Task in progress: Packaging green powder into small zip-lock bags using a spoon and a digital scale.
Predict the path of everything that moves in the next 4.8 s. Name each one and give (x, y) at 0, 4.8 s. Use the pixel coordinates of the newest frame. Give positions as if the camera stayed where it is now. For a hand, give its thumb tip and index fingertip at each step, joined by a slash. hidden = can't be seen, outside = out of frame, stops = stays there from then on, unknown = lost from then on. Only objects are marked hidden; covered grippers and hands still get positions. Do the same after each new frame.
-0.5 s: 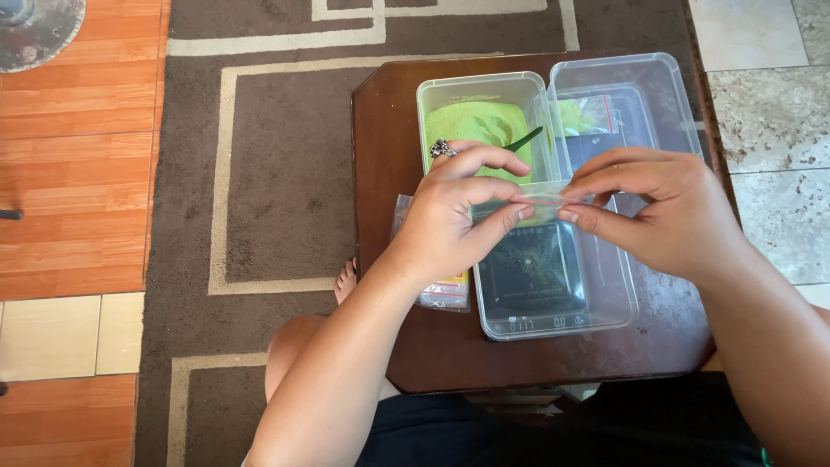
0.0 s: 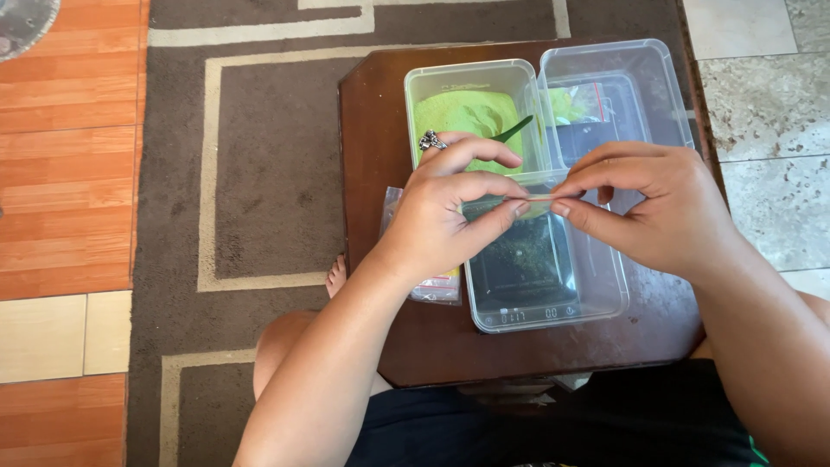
small zip-lock bag with green powder: (539, 200) (511, 255)
left hand: (525, 204)/(523, 198) (429, 152)/(429, 136)

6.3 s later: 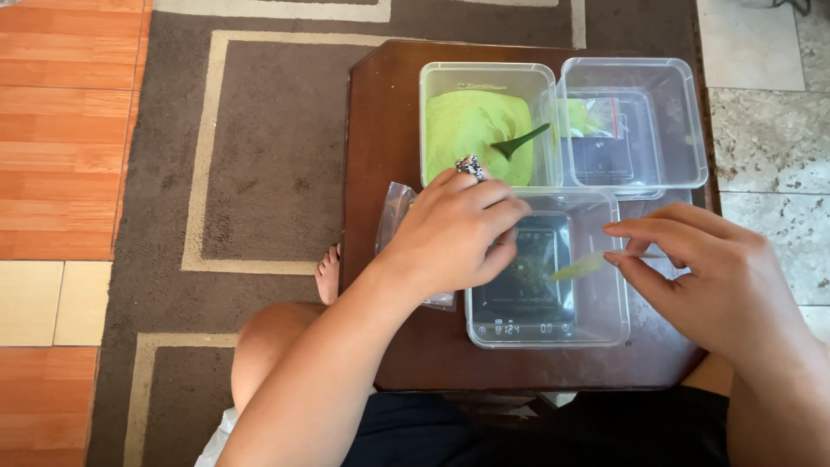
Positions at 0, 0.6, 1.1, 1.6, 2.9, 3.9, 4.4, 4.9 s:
small zip-lock bag with green powder: (599, 262) (615, 231) (599, 252) (573, 256) (588, 265) (583, 267) (583, 258) (590, 237)
left hand: (508, 229)/(522, 214) (533, 216)/(531, 198) (566, 240)/(565, 246) (561, 249)/(558, 255) (560, 256)/(559, 262) (561, 264)/(587, 233) (563, 263)/(579, 205) (564, 245)/(567, 184)
right hand: (614, 257)/(607, 235) (624, 232)/(626, 214) (569, 264)/(585, 231) (577, 263)/(576, 253) (603, 268)/(600, 263) (602, 277)/(601, 255) (585, 276)/(604, 212) (579, 269)/(600, 207)

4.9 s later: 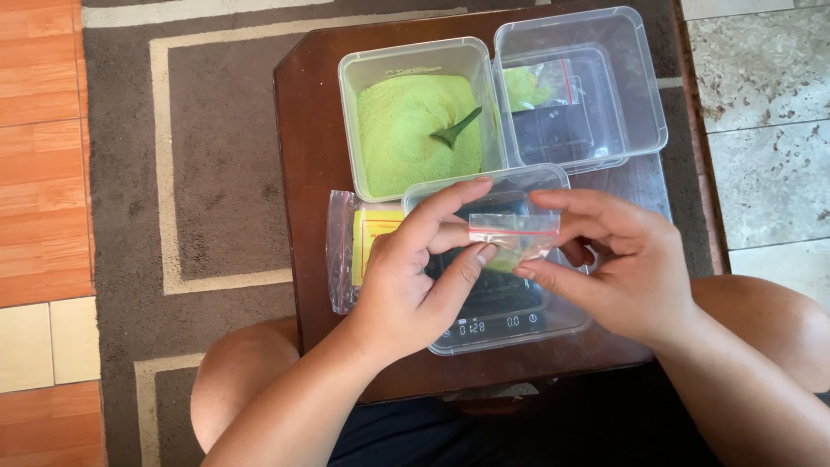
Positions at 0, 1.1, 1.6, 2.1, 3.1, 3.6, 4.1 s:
small zip-lock bag with green powder: (514, 241) (520, 256) (529, 261) (601, 149) (540, 98) (551, 84) (544, 82)
left hand: (490, 251)/(483, 184) (512, 270)/(507, 266) (498, 267)/(499, 269) (447, 231)/(440, 230) (436, 217)/(428, 200) stops
right hand: (521, 267)/(535, 197) (538, 281)/(530, 264) (562, 274)/(550, 264) (663, 131)/(661, 124) (558, 115)/(538, 86) (558, 97)/(559, 71) (552, 106)/(546, 75)

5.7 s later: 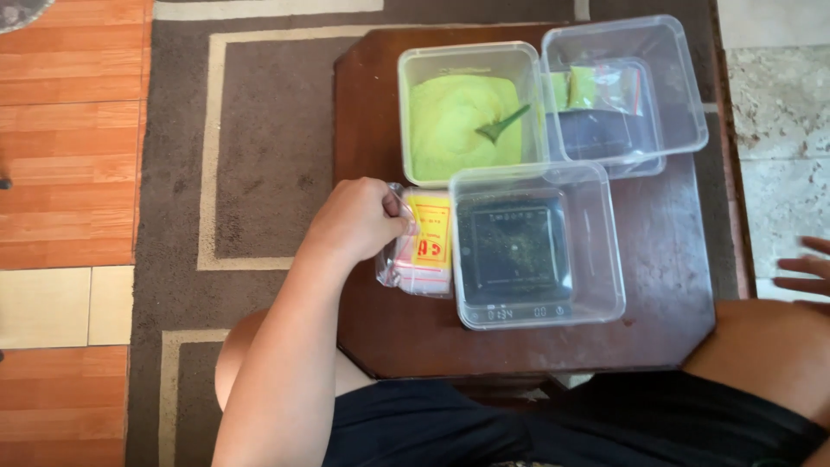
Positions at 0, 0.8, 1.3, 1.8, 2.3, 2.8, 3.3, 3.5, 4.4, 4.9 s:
small clear zip-lock bag with red seal: hidden hidden hidden (360, 237) (358, 150) (481, 168) (464, 149) (469, 156) (487, 161) (479, 155)
pack of zip-lock bags with yellow label: (420, 241) (413, 247) (408, 252) (378, 272) stops
left hand: (406, 224)/(394, 225) (370, 229)/(391, 238) (394, 230)/(399, 207) (349, 218)/(339, 177) (340, 159)/(328, 134) (455, 161)/(444, 175) (425, 138)/(430, 157) (432, 141)/(424, 170) (460, 194)/(453, 208) (441, 184)/(437, 200)
right hand: (786, 256)/(781, 238) (737, 263)/(734, 265) (738, 262)/(732, 265) (737, 259)/(729, 270) (750, 264)/(734, 248) (723, 226)/(727, 187) (517, 166)/(520, 160) (508, 157)/(519, 159) (469, 189)/(485, 184) (491, 179)/(494, 178)

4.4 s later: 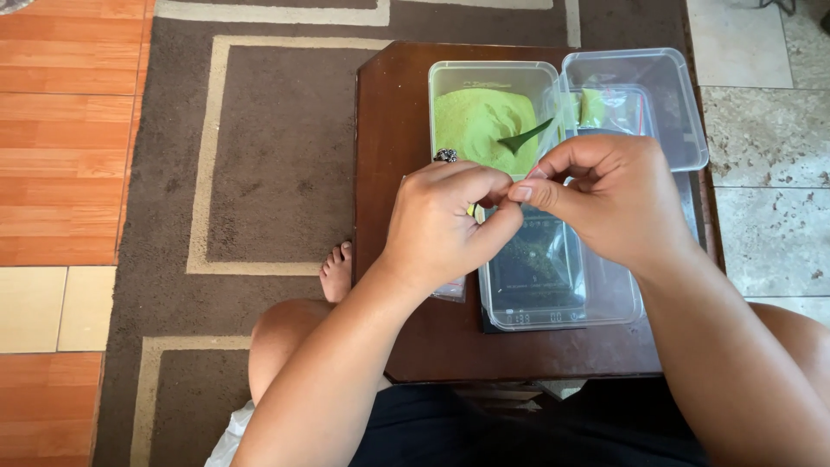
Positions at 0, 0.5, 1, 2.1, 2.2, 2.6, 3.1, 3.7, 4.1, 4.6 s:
small clear zip-lock bag with red seal: (534, 162) (529, 156) (519, 192) (487, 169) (475, 153) (463, 115) (463, 125) (475, 128) stops
dark green plastic spoon: (525, 135) (525, 135) (525, 135) (525, 135) (525, 135) (520, 130) (521, 113) (508, 111) (488, 101) (489, 106)
left hand: (510, 191)/(503, 205) (494, 181)/(490, 196) (524, 200)/(532, 151) (515, 189)/(502, 138) (502, 169)/(490, 119) (495, 136)/(476, 93) (484, 144)/(473, 102) (504, 149)/(488, 92) (502, 135)/(488, 91) (502, 140)/(494, 80)
right hand: (512, 189)/(527, 185) (534, 180)/(538, 179) (539, 184)/(529, 179) (601, 108)/(608, 102) (592, 114)/(609, 84) (529, 126)/(528, 113) (538, 106)/(533, 111) (542, 90)/(536, 86) (506, 97)/(508, 88) (515, 90)/(517, 84)

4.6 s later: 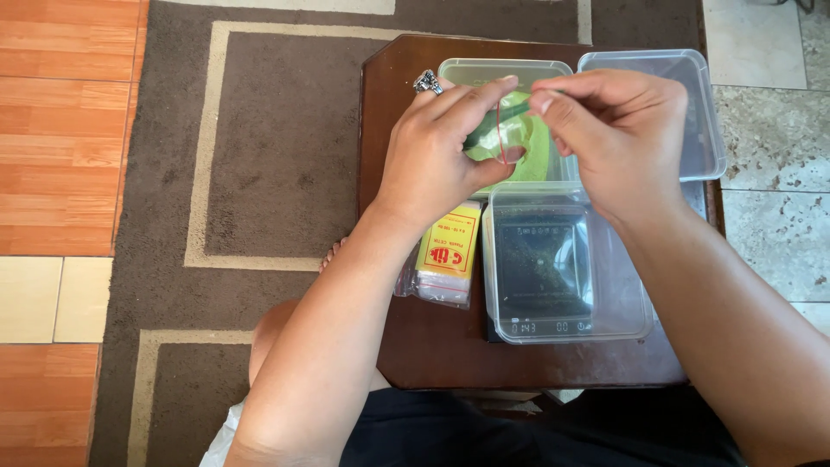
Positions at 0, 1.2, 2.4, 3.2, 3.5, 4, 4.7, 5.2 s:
small clear zip-lock bag with red seal: (490, 132) (484, 126) (463, 116) (479, 126) (479, 129) (483, 133) (478, 118) (468, 98)
dark green plastic spoon: (506, 114) (500, 131) (521, 126) (555, 111) (566, 105) (542, 116) (536, 94) (549, 123)
left hand: (515, 147)/(510, 85) (514, 143)/(508, 83) (476, 134)/(475, 77) (497, 153)/(491, 86) (499, 154)/(491, 92) (505, 161)/(496, 95) (506, 134)/(498, 70) (492, 110)/(477, 47)
right hand: (533, 96)/(534, 90) (524, 127)/(527, 132) (546, 118)/(542, 130) (595, 101)/(592, 118) (610, 91)/(606, 106) (577, 98)/(567, 104) (599, 77)/(595, 84) (586, 109)/(576, 111)

